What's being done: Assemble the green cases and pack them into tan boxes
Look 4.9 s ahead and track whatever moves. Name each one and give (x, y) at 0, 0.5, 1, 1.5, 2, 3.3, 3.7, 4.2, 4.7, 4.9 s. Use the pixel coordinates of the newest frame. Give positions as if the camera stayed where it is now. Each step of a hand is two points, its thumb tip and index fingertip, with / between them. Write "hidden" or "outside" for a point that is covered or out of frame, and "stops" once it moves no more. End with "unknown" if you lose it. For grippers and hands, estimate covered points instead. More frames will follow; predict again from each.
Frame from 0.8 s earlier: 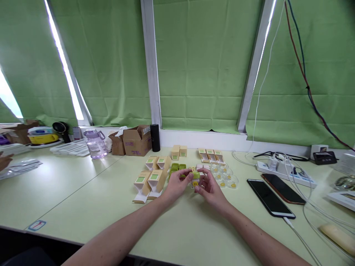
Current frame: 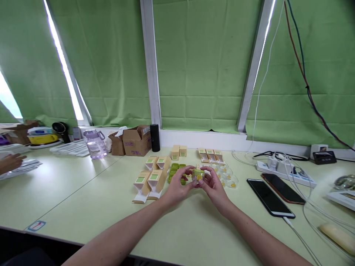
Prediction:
green case lid: (198, 174) (200, 173) (203, 171) (200, 173) (196, 174) (195, 183) (196, 186) stops
clear case base with yellow insert: (198, 177) (197, 176) (204, 175) (202, 175) (201, 176) (196, 189) (197, 192) stops
left hand: (198, 182)/(194, 169) (197, 182)/(194, 168) (191, 177)/(193, 172) (187, 173)/(189, 177) (195, 181)/(192, 169) (197, 192)/(199, 179) (198, 196)/(200, 182) (198, 199)/(201, 186) (198, 199)/(201, 186) (198, 198)/(201, 184)
right hand: (199, 180)/(202, 170) (204, 176)/(202, 167) (209, 172)/(204, 169) (206, 177)/(207, 166) (200, 183)/(206, 167) (208, 179)/(210, 170) (207, 177)/(209, 170) (213, 167)/(211, 166) (210, 161)/(207, 162) (206, 160)/(205, 161)

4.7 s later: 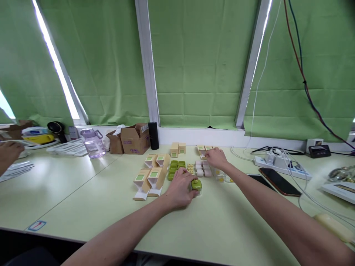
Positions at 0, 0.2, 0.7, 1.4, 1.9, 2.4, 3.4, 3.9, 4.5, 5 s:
tan box with green label: (201, 151) (201, 150) (200, 149) (193, 138) (182, 143) (194, 160) (199, 164) (194, 151) (197, 158) (199, 158)
left hand: (198, 194)/(200, 182) (198, 194)/(200, 180) (192, 175)/(193, 174) (181, 147)/(184, 152) (182, 147)/(181, 148) (192, 169)/(191, 156) (189, 170)/(192, 163) (193, 163)/(190, 152) (194, 162)/(187, 155) (192, 164)/(189, 157)
right hand: (208, 157)/(205, 159) (205, 157)/(204, 158) (199, 158)/(200, 153) (201, 156)/(195, 151) (204, 169)/(198, 166) (205, 169)/(205, 154) (210, 170)/(206, 161) (210, 165)/(210, 155) (208, 173)/(201, 163) (210, 170)/(203, 162)

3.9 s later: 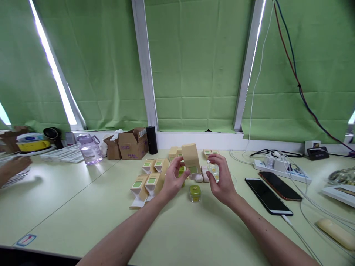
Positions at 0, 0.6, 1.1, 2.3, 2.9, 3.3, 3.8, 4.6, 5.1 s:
tan box with green label: (191, 159) (195, 165) (197, 165) (196, 167) (197, 167) (197, 167) (199, 166) (198, 167) (197, 167)
left hand: (191, 170)/(188, 158) (192, 169)/(185, 161) (190, 171)/(187, 163) (194, 178)/(193, 167) (195, 178)/(194, 168) (197, 179)/(195, 169) (203, 195)/(197, 163) (200, 186)/(196, 164) (196, 181)/(193, 166)
right hand: (209, 172)/(209, 161) (207, 180)/(200, 169) (209, 177)/(201, 168) (203, 180)/(201, 168) (203, 179)/(202, 168) (203, 177)/(202, 168) (206, 174)/(204, 166) (204, 175)/(203, 167) (205, 178)/(202, 168)

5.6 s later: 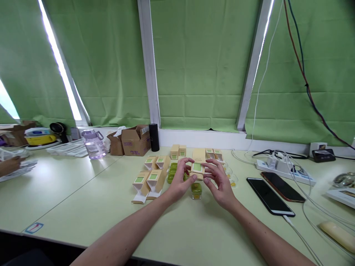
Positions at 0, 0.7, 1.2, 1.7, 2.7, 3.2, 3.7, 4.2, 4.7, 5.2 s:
green case lid: (196, 188) (196, 188) (196, 188) (196, 188) (196, 188) (196, 188) (196, 188) (203, 183) stops
clear case base with yellow insert: (196, 195) (196, 195) (196, 195) (196, 195) (196, 195) (196, 195) (196, 195) (202, 190) stops
tan box with green label: (198, 163) (199, 163) (199, 162) (199, 162) (198, 159) (192, 161) (186, 161) (188, 175) (192, 186) (192, 186)
left hand: (197, 176)/(194, 163) (199, 176)/(194, 164) (198, 176)/(195, 165) (198, 175)/(195, 165) (196, 175)/(196, 161) (193, 171)/(186, 157) (188, 168)/(180, 154) (189, 181)/(187, 163) (189, 194)/(191, 171) (188, 180)/(191, 180)
right hand: (205, 177)/(202, 166) (204, 177)/(203, 166) (205, 175)/(203, 165) (205, 175)/(203, 166) (201, 178)/(200, 165) (201, 182)/(199, 164) (201, 184)/(196, 175) (205, 189)/(201, 183) stops

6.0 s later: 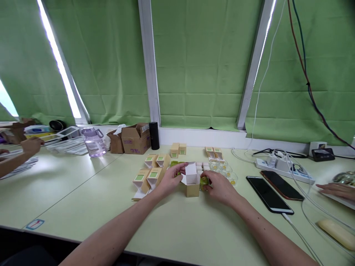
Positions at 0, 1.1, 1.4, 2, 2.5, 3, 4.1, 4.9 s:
green case lid: (205, 180) (200, 169) (200, 170) (200, 171) (197, 176) (194, 181) (194, 185) (194, 185)
clear case base with yellow insert: (204, 187) (195, 172) (195, 172) (197, 175) (193, 180) (193, 186) hidden hidden
right hand: (209, 187)/(203, 181) (202, 175)/(201, 163) (202, 176)/(200, 164) (203, 176)/(200, 166) (200, 182)/(197, 173) (199, 185)/(196, 182) (198, 180)/(196, 183) (203, 172)/(204, 169)

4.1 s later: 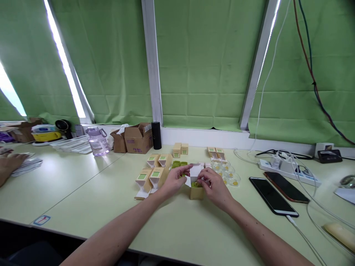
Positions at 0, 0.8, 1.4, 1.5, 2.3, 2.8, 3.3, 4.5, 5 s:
left hand: (186, 181)/(193, 166) (186, 180)/(194, 166) (195, 178)/(194, 167) (196, 178)/(194, 168) (197, 181)/(193, 168) (196, 181)/(190, 168) (195, 181)/(191, 174) (192, 180)/(193, 178) (192, 185)/(194, 185)
right hand: (201, 180)/(199, 183) (206, 172)/(206, 169) (206, 178)/(207, 169) (206, 178)/(207, 169) (200, 177)/(203, 171) (198, 180)/(201, 172) (199, 180)/(200, 172) (202, 183)/(203, 183) (203, 186)/(203, 187)

